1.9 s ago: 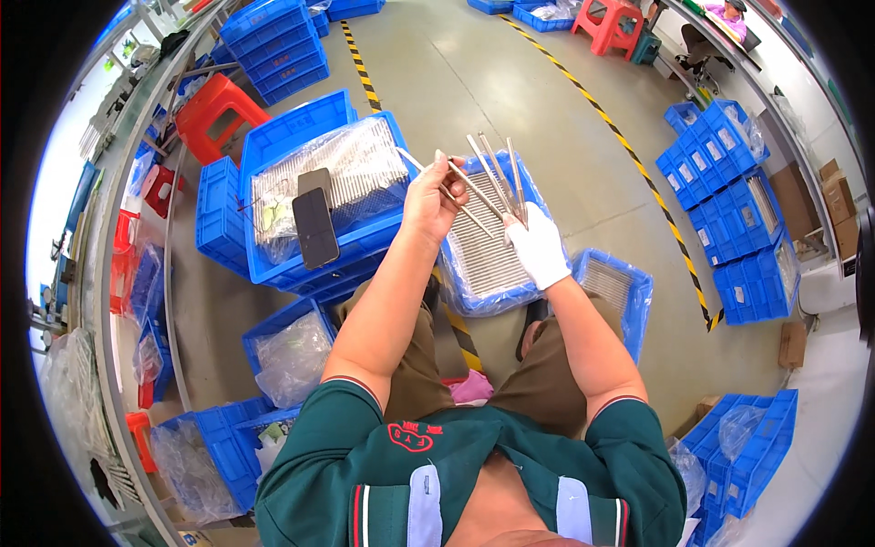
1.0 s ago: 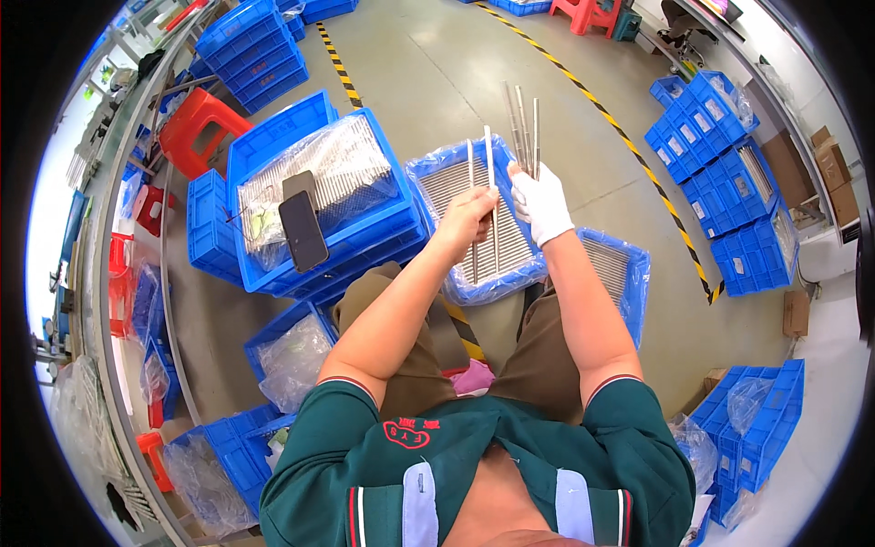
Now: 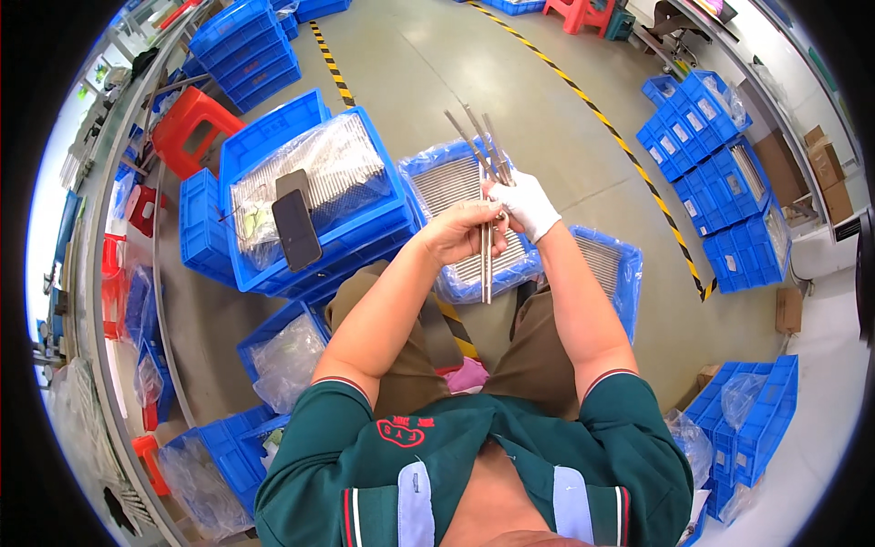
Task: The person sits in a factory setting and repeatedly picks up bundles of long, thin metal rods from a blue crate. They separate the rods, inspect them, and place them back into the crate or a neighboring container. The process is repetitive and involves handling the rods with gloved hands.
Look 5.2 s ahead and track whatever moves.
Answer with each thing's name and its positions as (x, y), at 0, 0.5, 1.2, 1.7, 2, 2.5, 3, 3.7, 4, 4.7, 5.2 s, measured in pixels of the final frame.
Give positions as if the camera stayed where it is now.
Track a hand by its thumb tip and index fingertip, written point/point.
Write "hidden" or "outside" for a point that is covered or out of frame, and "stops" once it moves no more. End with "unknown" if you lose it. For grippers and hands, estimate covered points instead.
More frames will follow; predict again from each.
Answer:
bundle of thin metal rods: (487, 243) (456, 203) (450, 199) (442, 196) (446, 197) (461, 203) (493, 229) (491, 232) (489, 234) (490, 234) (454, 196)
fanned bunch of thin metal rods: (492, 157) (501, 156) (490, 170) (488, 172) (491, 170) (503, 163) (534, 143) (534, 142) (537, 145) (499, 156) (500, 166)
left hand: (492, 205)/(500, 224) (463, 172)/(473, 187) (457, 162)/(470, 172) (459, 163)/(468, 175) (458, 163)/(470, 176) (482, 184)/(491, 194) (512, 204)/(511, 221) (507, 199)/(506, 219) (504, 207)/(503, 223) (492, 191)/(497, 213) (451, 161)/(463, 175)
right hand: (486, 181)/(488, 189) (504, 174)/(502, 186) (488, 191)/(486, 186) (486, 197)/(484, 187) (484, 197)/(480, 189) (498, 185)/(494, 188) (516, 158)/(516, 173) (514, 150)/(516, 165) (521, 149)/(520, 163) (491, 172)/(493, 187) (501, 175)/(498, 183)

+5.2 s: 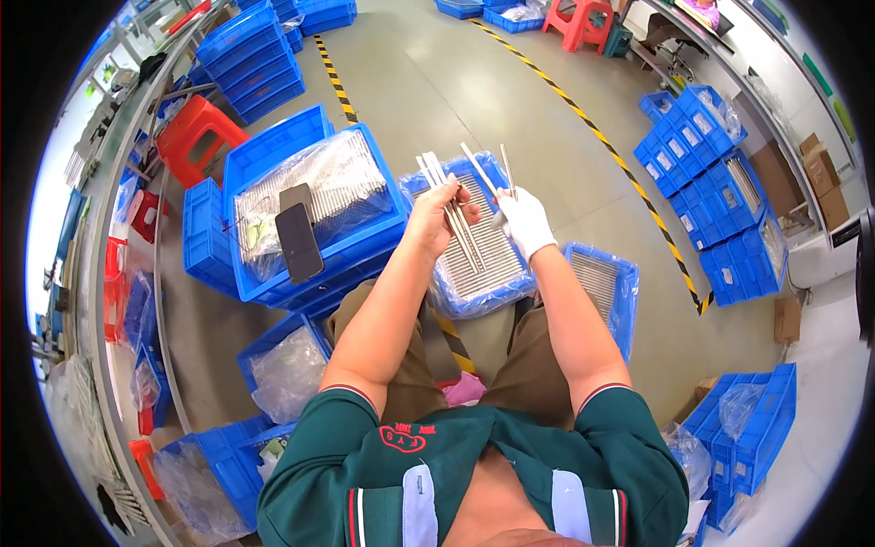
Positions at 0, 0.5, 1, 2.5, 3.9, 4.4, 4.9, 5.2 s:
bundle of thin metal rods: (453, 213) (438, 206) (461, 228) (466, 237) (467, 232) (459, 225) (490, 257) (485, 240)
fanned bunch of thin metal rods: (498, 185) (491, 203) (502, 195) (488, 183) (481, 199) (477, 216) (551, 201) (494, 215)
left hand: (450, 180)/(462, 194) (430, 169)/(447, 177) (480, 195)/(486, 207) (473, 202)/(482, 217) (483, 202)/(487, 213) (474, 199)/(480, 211) (504, 231)/(508, 249) (485, 205)/(499, 223)
right hand: (498, 193)/(496, 202) (483, 218)/(479, 215) (490, 209)/(490, 193) (478, 192)/(481, 203) (489, 213)/(489, 193) (493, 194)/(482, 196) (563, 158)/(559, 168) (498, 186)/(500, 199)

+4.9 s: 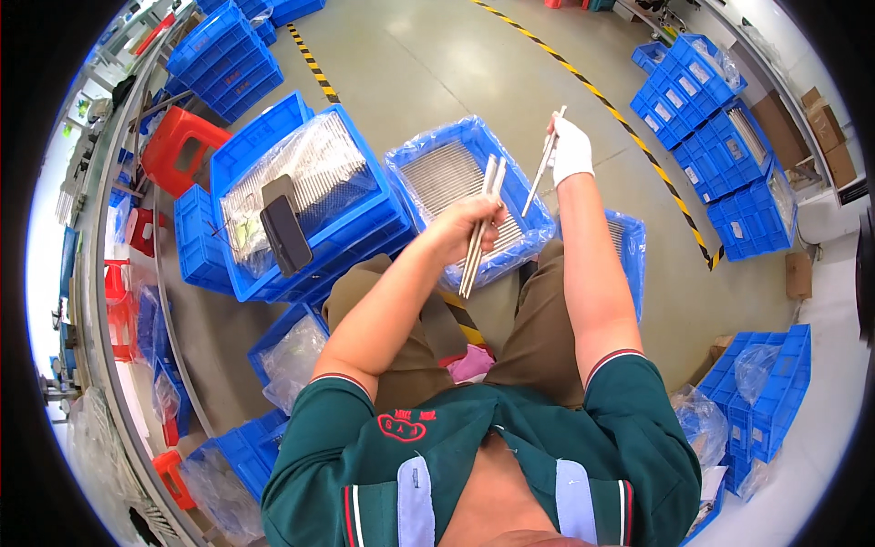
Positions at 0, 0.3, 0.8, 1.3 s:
bundle of thin metal rods: (481, 226) (474, 209) (445, 171) (530, 166)
fanned bunch of thin metal rods: (544, 160) (483, 181) hidden hidden
left hand: (494, 197)/(500, 215) (471, 171)/(487, 189) (441, 143)/(461, 154) (521, 216)/(512, 204)
right hand: (554, 113)/(549, 125) (483, 149)/(488, 163) (467, 180)/(460, 211) (514, 175)/(525, 191)

